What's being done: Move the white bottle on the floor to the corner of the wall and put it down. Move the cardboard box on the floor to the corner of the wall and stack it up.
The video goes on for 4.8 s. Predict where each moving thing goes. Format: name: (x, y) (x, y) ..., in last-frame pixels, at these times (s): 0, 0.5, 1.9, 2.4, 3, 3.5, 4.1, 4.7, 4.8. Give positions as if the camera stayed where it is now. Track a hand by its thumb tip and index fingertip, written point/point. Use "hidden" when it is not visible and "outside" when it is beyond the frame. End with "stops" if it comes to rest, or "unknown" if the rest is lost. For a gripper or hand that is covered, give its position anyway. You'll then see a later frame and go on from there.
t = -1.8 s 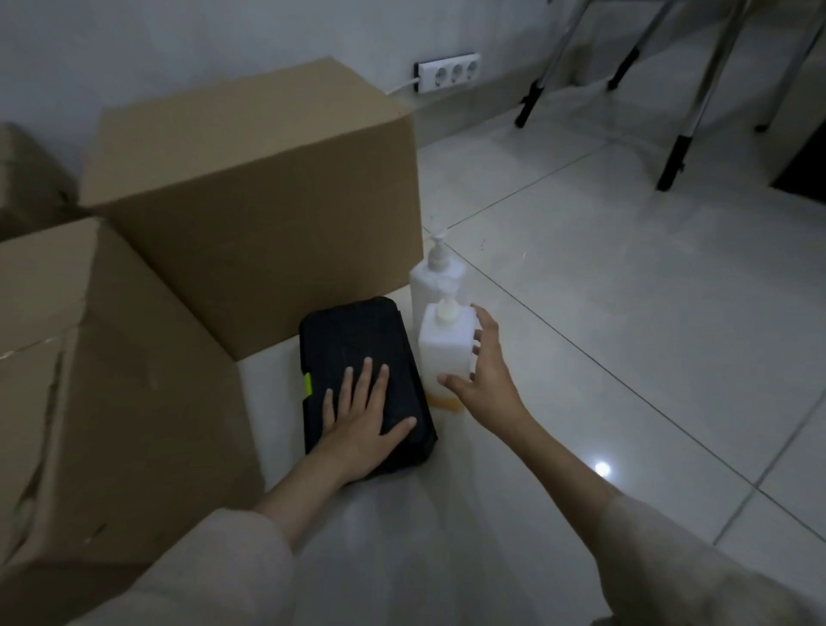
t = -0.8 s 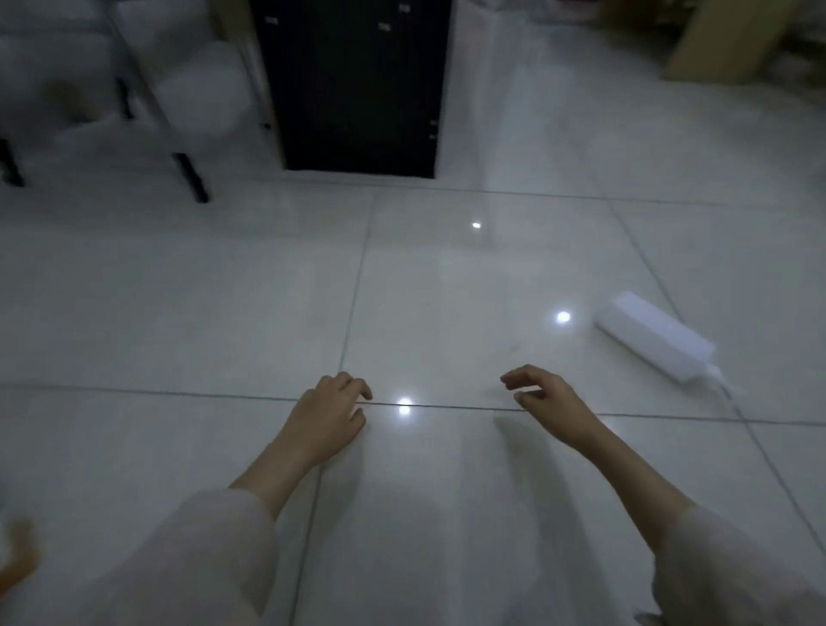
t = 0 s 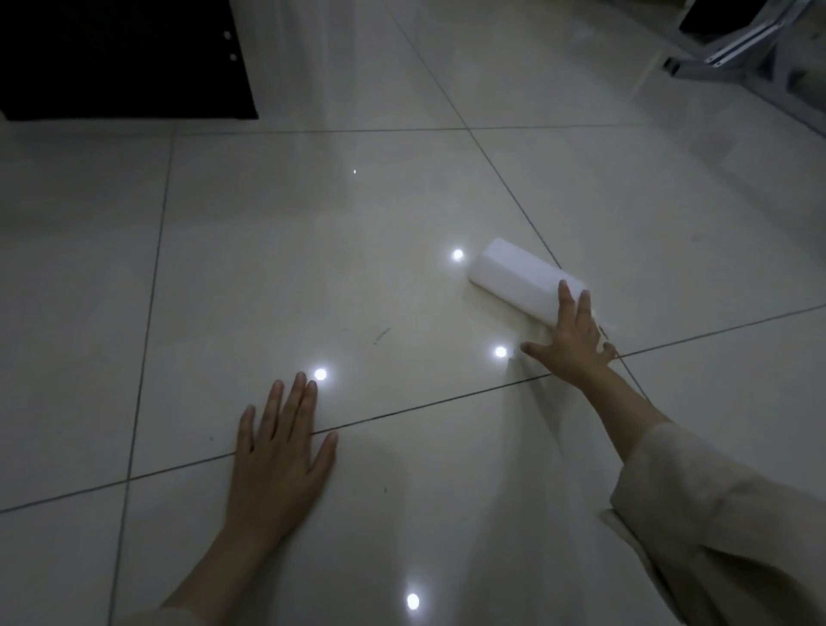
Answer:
white pump bottle: (529, 283) (487, 303) outside outside outside hidden hidden hidden hidden
right hand: (520, 346)/(563, 285) (484, 348)/(524, 314) outside unknown

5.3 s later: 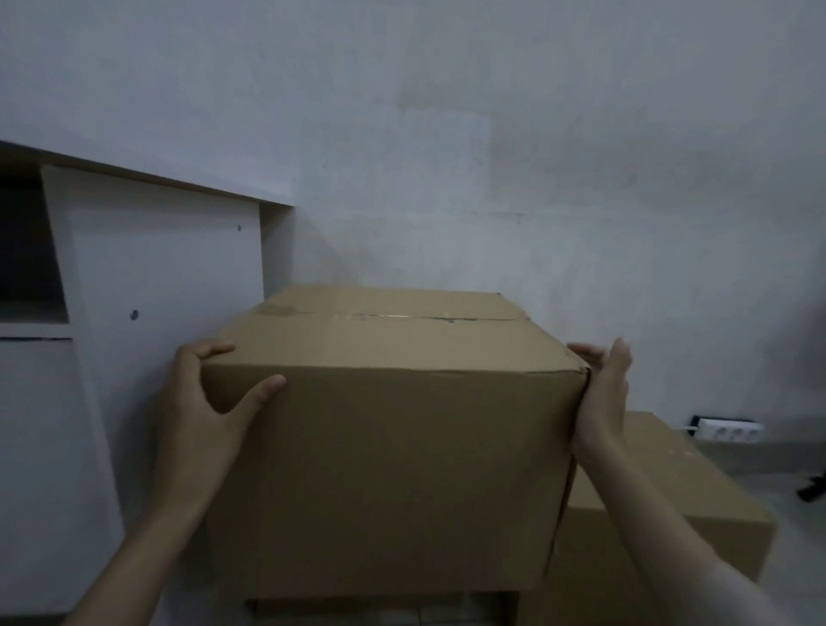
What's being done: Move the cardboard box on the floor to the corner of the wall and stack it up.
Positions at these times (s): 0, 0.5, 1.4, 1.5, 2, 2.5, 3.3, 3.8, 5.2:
cardboard box with worn edge: (394, 439) (387, 405) (349, 357) stops
taped cardboard box: (652, 523) (652, 523) (652, 523) (652, 523) (652, 523) (639, 520) (694, 414) (795, 18) (398, 55)
left hand: (282, 378)/(242, 339) (354, 443)/(329, 392) (358, 550)/(340, 515) (398, 550)/(401, 525) (566, 487)/(562, 474) (602, 519)/(590, 481) (618, 412)/(593, 386) (713, 23)/(651, 32) (302, 55)/(271, 87)
right hand: (608, 339)/(576, 346) (488, 426)/(508, 385) (446, 509)/(428, 477) (465, 500)/(450, 477) (602, 495)/(586, 487) (749, 505)/(787, 516) outside outside (489, 95)/(518, 96)

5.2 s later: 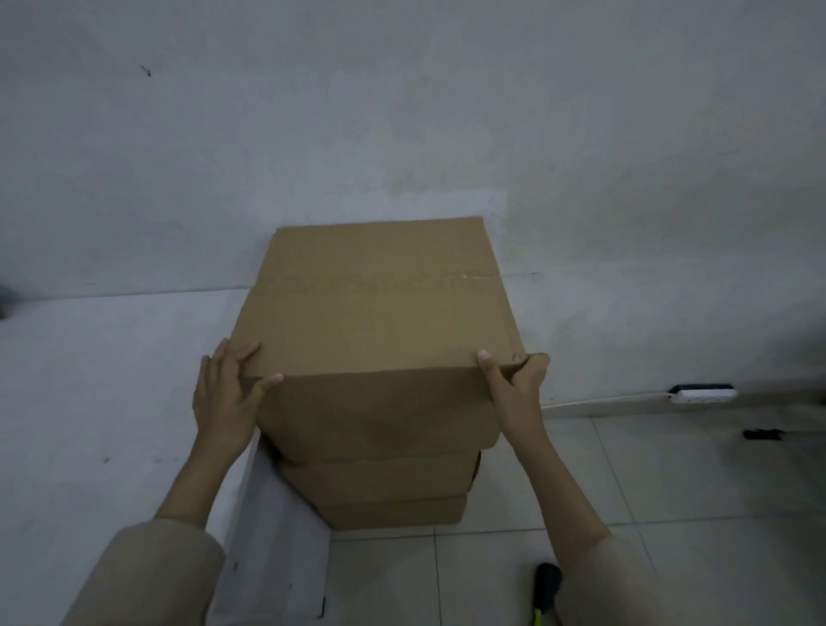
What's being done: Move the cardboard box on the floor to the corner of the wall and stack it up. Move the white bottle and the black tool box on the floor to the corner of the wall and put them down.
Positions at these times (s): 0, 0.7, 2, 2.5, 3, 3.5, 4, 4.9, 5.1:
white pump bottle: outside outside outside outside (632, 608) (539, 502) (497, 487) (483, 469) (477, 463)
white pump bottle with orange liquid: hidden hidden outside outside outside (609, 604) (525, 521) (493, 489) (483, 485)
left hand: (282, 371)/(256, 345) (469, 461)/(490, 463) (587, 590)/(593, 586) outside/(660, 620) (640, 617)/(639, 581) (544, 501)/(532, 477) (494, 483)/(486, 460) (490, 508)/(477, 479) (487, 518)/(473, 485)
right hand: (484, 351)/(514, 363) (607, 515)/(598, 517) outside/(586, 610) outside outside (600, 592)/(609, 567) (518, 512)/(532, 491) (500, 505)/(490, 474) (489, 500)/(481, 471)

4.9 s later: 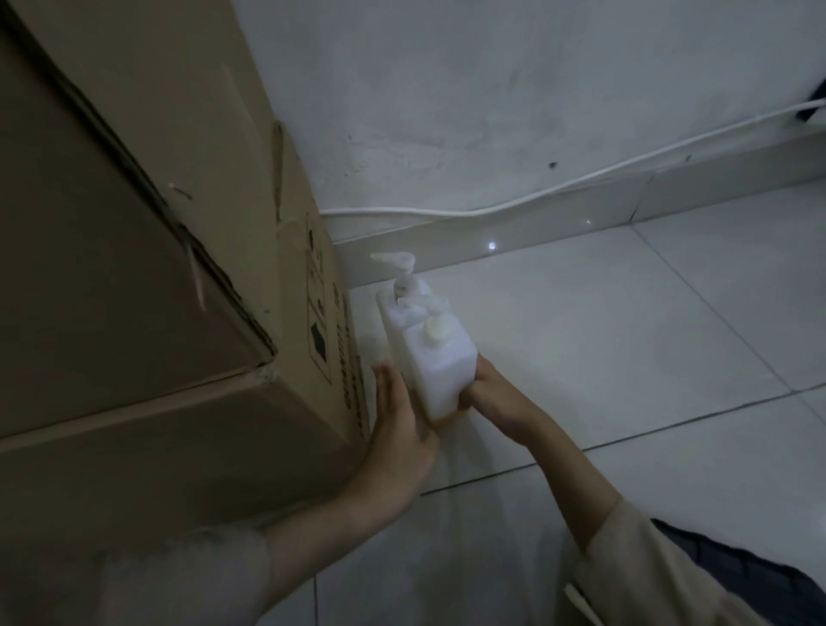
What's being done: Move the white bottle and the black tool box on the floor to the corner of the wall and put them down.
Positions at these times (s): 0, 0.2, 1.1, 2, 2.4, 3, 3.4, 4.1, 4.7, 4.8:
white pump bottle: (401, 314) (382, 303) (353, 232) stops
white pump bottle with orange liquid: (440, 365) (410, 362) (353, 287) (370, 281) stops
white pump bottle: outside outside outside outside outside outside (825, 452) (450, 364) (362, 317) (361, 315)
left hand: (432, 411)/(386, 345) (428, 440)/(380, 363) (350, 322)/(352, 317) (716, 425)/(773, 445) outside outside (813, 480)/(805, 409) (428, 375)/(413, 363) (377, 343)/(351, 330) (381, 345)/(356, 332)
right hand: (465, 403)/(434, 342) (435, 399)/(413, 340) (380, 334)/(383, 280) outside unknown

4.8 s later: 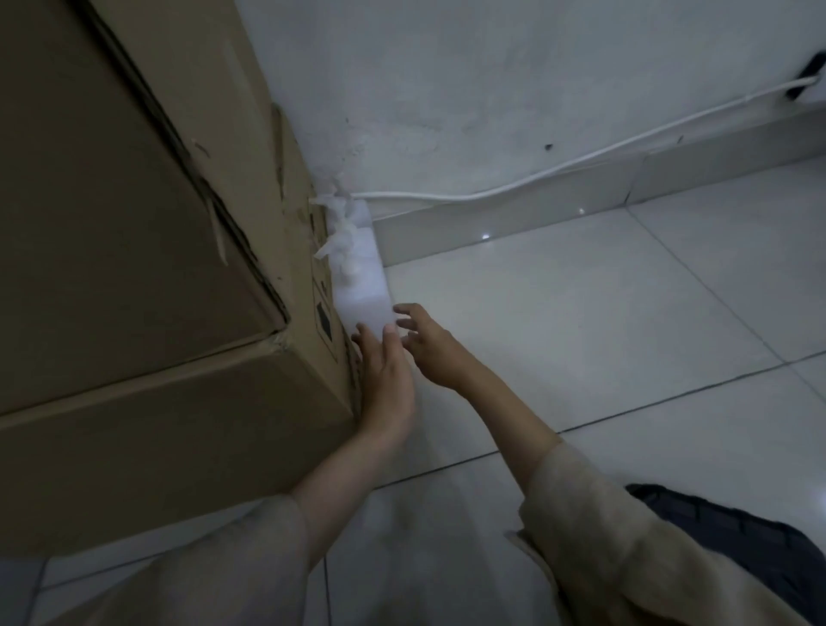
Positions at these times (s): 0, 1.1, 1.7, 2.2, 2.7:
black tool box: (738, 542) outside (662, 437) (491, 348) (474, 321)
left hand: (386, 325)/(360, 314) (727, 621)/(635, 527) (580, 343)/(529, 314) (457, 334)/(421, 303) (489, 415)/(448, 356)
right hand: (404, 336)/(396, 311) outside (648, 371)/(661, 368) (502, 338)/(520, 312) (493, 415)/(499, 319)

